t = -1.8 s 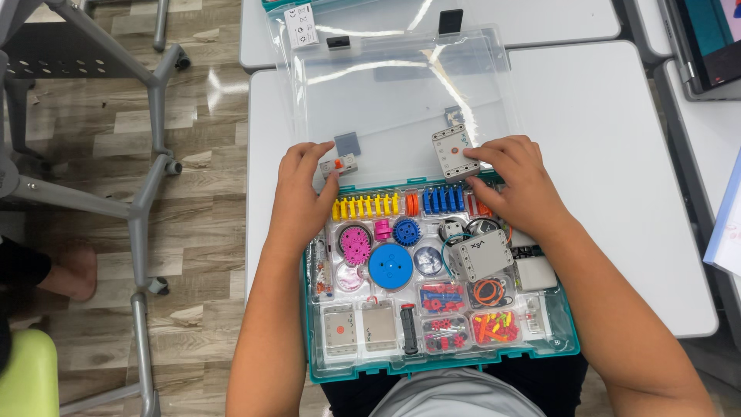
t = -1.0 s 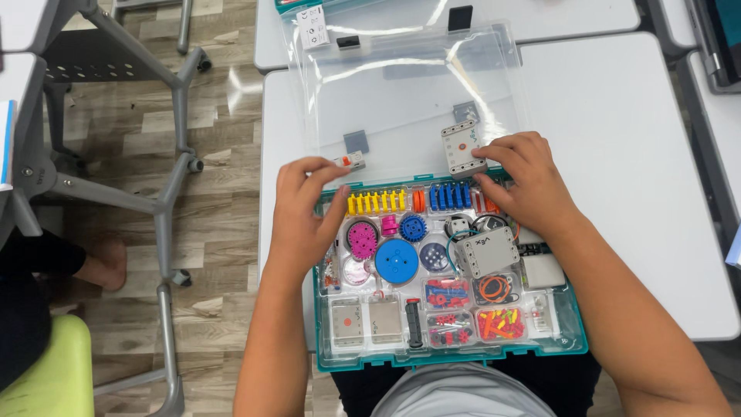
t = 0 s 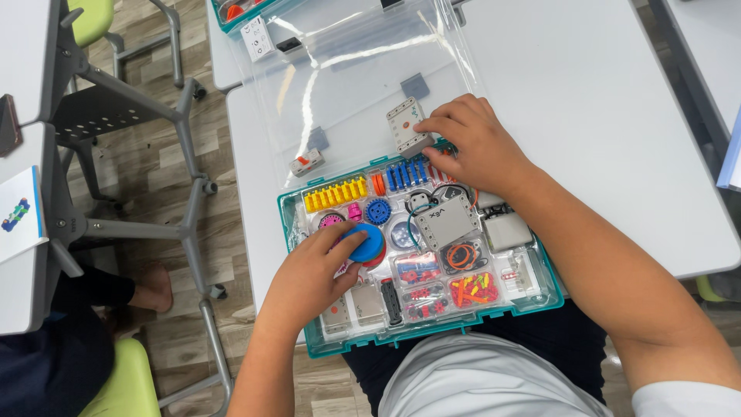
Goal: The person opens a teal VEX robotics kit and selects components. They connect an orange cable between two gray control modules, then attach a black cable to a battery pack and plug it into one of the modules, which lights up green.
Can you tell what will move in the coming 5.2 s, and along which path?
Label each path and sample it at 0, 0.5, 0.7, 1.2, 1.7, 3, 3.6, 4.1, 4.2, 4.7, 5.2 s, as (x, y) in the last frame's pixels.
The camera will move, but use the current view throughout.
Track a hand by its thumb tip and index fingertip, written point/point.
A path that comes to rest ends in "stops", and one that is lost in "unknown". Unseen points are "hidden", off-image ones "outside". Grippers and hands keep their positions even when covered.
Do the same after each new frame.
gray VEX brain module with light-up button: (409, 126) (407, 127) (408, 122) (414, 103) (422, 99) (417, 103) (424, 99) (425, 104) (422, 110) (419, 110) (412, 118)
large blue disc wheel: (364, 242) (360, 248) (358, 250) (345, 254) stops
small clear plastic bag of parts: (292, 260) (292, 260) (292, 260) (292, 260) (285, 256) (256, 265) (238, 288) (245, 289) (262, 302) (251, 264) (284, 265)
left hand: (357, 274)/(363, 235) (357, 275)/(359, 244) (351, 281)/(349, 246) (271, 272)/(261, 249) (277, 249)/(268, 252) (270, 267)/(254, 250) (249, 299)/(248, 311) (257, 315)/(262, 315) (258, 307)/(250, 283) (277, 270)/(259, 237) (286, 256)/(264, 229)
right hand: (428, 155)/(419, 131) (426, 153)/(420, 127) (427, 151)/(422, 126) (432, 134)/(433, 118) (441, 131)/(445, 118) (437, 130)/(440, 112) (439, 127)/(445, 108) (439, 132)/(443, 112) (436, 137)/(440, 116) (435, 136)/(442, 114) (427, 144)/(431, 116)

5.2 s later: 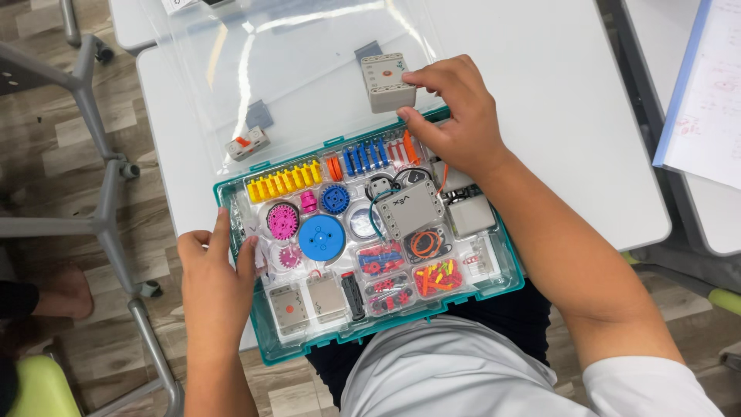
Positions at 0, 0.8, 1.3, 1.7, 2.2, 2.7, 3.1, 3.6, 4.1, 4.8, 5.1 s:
gray VEX brain module with light-up button: (388, 81) (382, 85) (384, 87) (385, 86) (387, 86) (387, 88) (411, 63) (398, 122) (345, 160) (136, 190) (162, 191)
gray VEX battery pack with orange cable: (410, 211) (410, 211) (410, 211) (410, 211) (410, 211) (410, 211) (362, 179) (276, 277) (335, 222) (192, 223) (208, 230)
small clear plastic bag of parts: (251, 249) (233, 248) stops
left hand: (252, 240)/(224, 212) (386, 314)/(389, 279) (389, 308)/(381, 278) (374, 309)/(376, 281) (398, 330)/(392, 297) (396, 259)/(379, 211) (348, 211)/(332, 164) (240, 314)/(234, 233) (283, 181)/(329, 142) (141, 202)/(170, 159) (164, 205)/(193, 167)
right hand: (403, 111)/(409, 78) (400, 115)/(403, 86) (402, 115)/(404, 85) (403, 113)/(406, 85) (403, 115)/(406, 85) (403, 115)/(406, 84) (430, 90)/(439, 60) (423, 121)/(437, 108) (378, 201)/(385, 164) (404, 220)/(390, 195) (397, 198)/(394, 183)

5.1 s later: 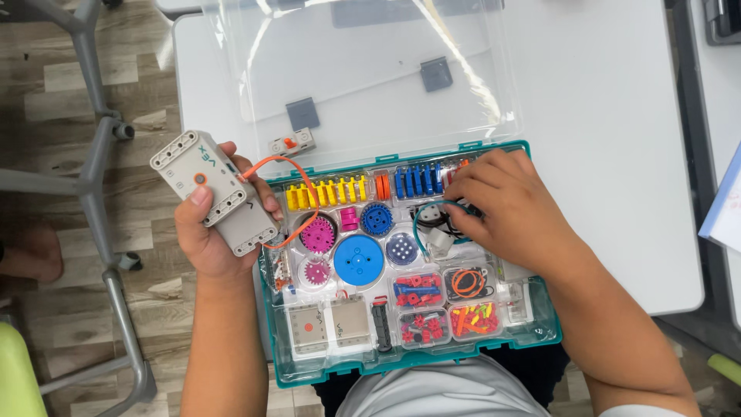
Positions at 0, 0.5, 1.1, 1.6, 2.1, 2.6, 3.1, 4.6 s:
gray VEX brain module with light-up button: (199, 176) (198, 174) (197, 170) (200, 170) (226, 195) (202, 187) (202, 196) (185, 191)
gray VEX battery pack with orange cable: (243, 225) (243, 219) (242, 215) (245, 213) (264, 231) (245, 222) (245, 231) (238, 226)
small gray sensor with teal cable: (439, 241) (441, 238) (463, 203) (469, 202) (458, 207) (444, 231) (436, 248) (445, 251)
left hand: (201, 194)/(234, 153) (200, 189)/(231, 149) (199, 185)/(231, 146) (204, 188)/(233, 147) (230, 212)/(256, 167) (206, 203)/(229, 157) (205, 211)/(229, 162) (188, 207)/(218, 162)
right hand: (448, 217)/(448, 202) (444, 224)/(448, 206) (465, 170)/(454, 178) (465, 173)/(455, 182) (465, 180)/(466, 197) (449, 229)/(487, 222) (435, 271)/(467, 262) (483, 159)/(496, 159)

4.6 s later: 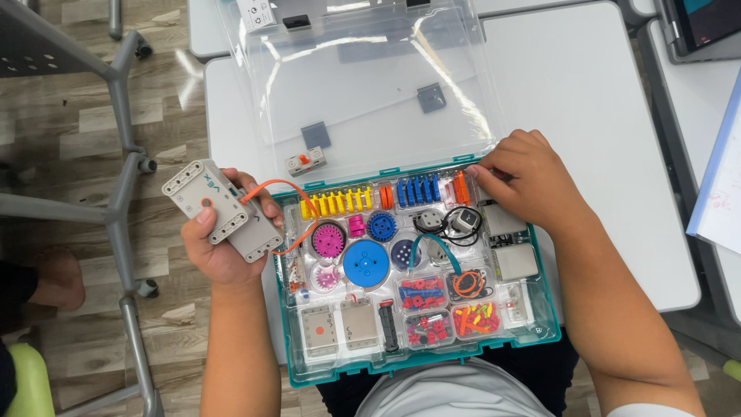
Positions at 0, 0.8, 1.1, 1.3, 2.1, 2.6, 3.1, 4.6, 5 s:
gray VEX brain module with light-up button: (205, 200) (212, 198) (268, 210) (314, 232) (313, 237) (273, 222) (219, 206) (253, 215) (273, 218)
gray VEX battery pack with orange cable: (250, 233) (252, 236) (289, 244) (316, 264) (316, 273) (299, 262) (265, 242) (284, 254) (297, 258)
gray motor with green hub and black cable: hidden (505, 225) (505, 225) (505, 225) (505, 225) (505, 225) (505, 225) (503, 224) (573, 166)
left hand: (207, 214)/(234, 176) (192, 205)/(243, 185) (261, 221)/(301, 193) (313, 241)/(332, 210) (299, 232)/(333, 214) (244, 211)/(305, 211) (186, 201)/(257, 203) (231, 208)/(288, 205) (249, 210)/(302, 205)
right hand: (471, 174)/(483, 174) (478, 177)/(486, 177) (461, 200)/(464, 191) (434, 264)/(427, 242) (432, 254)/(426, 240) (468, 192)/(471, 189) (505, 142)/(508, 142) (506, 243)/(504, 204) (578, 177)/(571, 126)

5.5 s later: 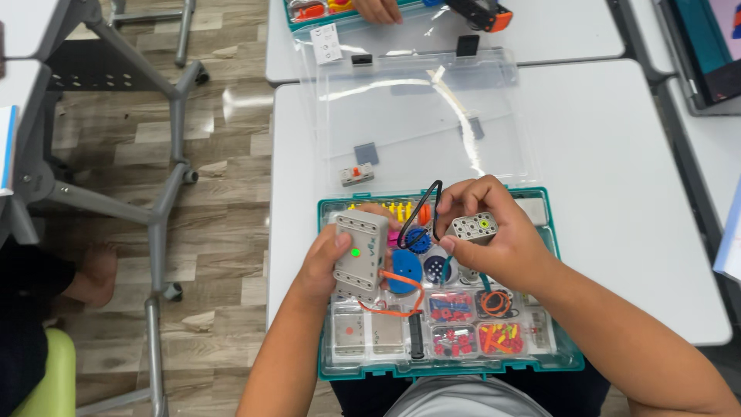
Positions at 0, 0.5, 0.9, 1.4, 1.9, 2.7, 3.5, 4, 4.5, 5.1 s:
gray VEX brain module with light-up button: (359, 251) (353, 236) (366, 245) (376, 253) (388, 263) (389, 260) (387, 234) (387, 233) (383, 227) (391, 219)
gray VEX battery pack with orange cable: (353, 291) (351, 291) (363, 291) (364, 295) hidden hidden (384, 264) (383, 262) (382, 258) (376, 256)
gray motor with green hub and black cable: (474, 228) (446, 243) (442, 250) (469, 241) (467, 247) (472, 253) (458, 234) (458, 231) (453, 224) (441, 230)
left hand: (344, 236)/(388, 224) (330, 217)/(377, 250) (344, 227)/(391, 249) (356, 233)/(402, 238) (389, 290)/(398, 255) (399, 286)/(394, 249) (397, 257)/(391, 230) (398, 254)/(389, 226) (393, 244)/(389, 222) (393, 234)/(389, 210)
right hand: (448, 243)/(471, 216) (427, 249)/(419, 230) (413, 272)/(412, 246) (442, 249)/(439, 240) (438, 267)/(437, 254) (437, 278)/(441, 261) (431, 237)/(438, 237) (428, 241)/(439, 238) (422, 232)/(431, 226) (425, 224)/(424, 219)

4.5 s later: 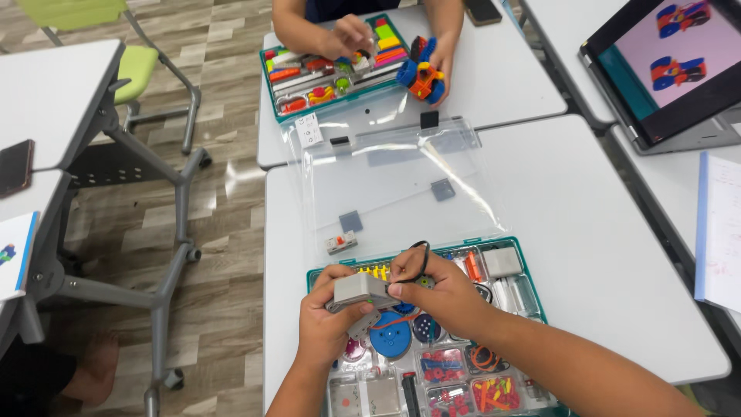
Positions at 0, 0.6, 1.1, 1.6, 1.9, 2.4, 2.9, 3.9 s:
gray VEX brain module with light-up button: (361, 292) (367, 283) (366, 282) (333, 271) (326, 272) (318, 283) (313, 285) (321, 281)
gray VEX battery pack with orange cable: (362, 323) (357, 321) (353, 320) (339, 313) stops
gray motor with green hub and black cable: (421, 283) (414, 289) (408, 293) (409, 299) (423, 274) (427, 252) (426, 250) (439, 248)
left hand: (371, 307)/(366, 287) (370, 298)/(365, 274) (359, 289)/(361, 268) (322, 273)/(333, 255) (317, 273)/(326, 254) (313, 285)/(316, 259) (304, 285)/(311, 260) (313, 281)/(316, 261)
right hand: (395, 293)/(403, 287) (400, 285)/(399, 280) (407, 270)/(403, 275) (422, 323)/(399, 289) (421, 294)/(419, 266) (420, 270)/(427, 240) (423, 271)/(425, 236) (447, 229)/(429, 225)

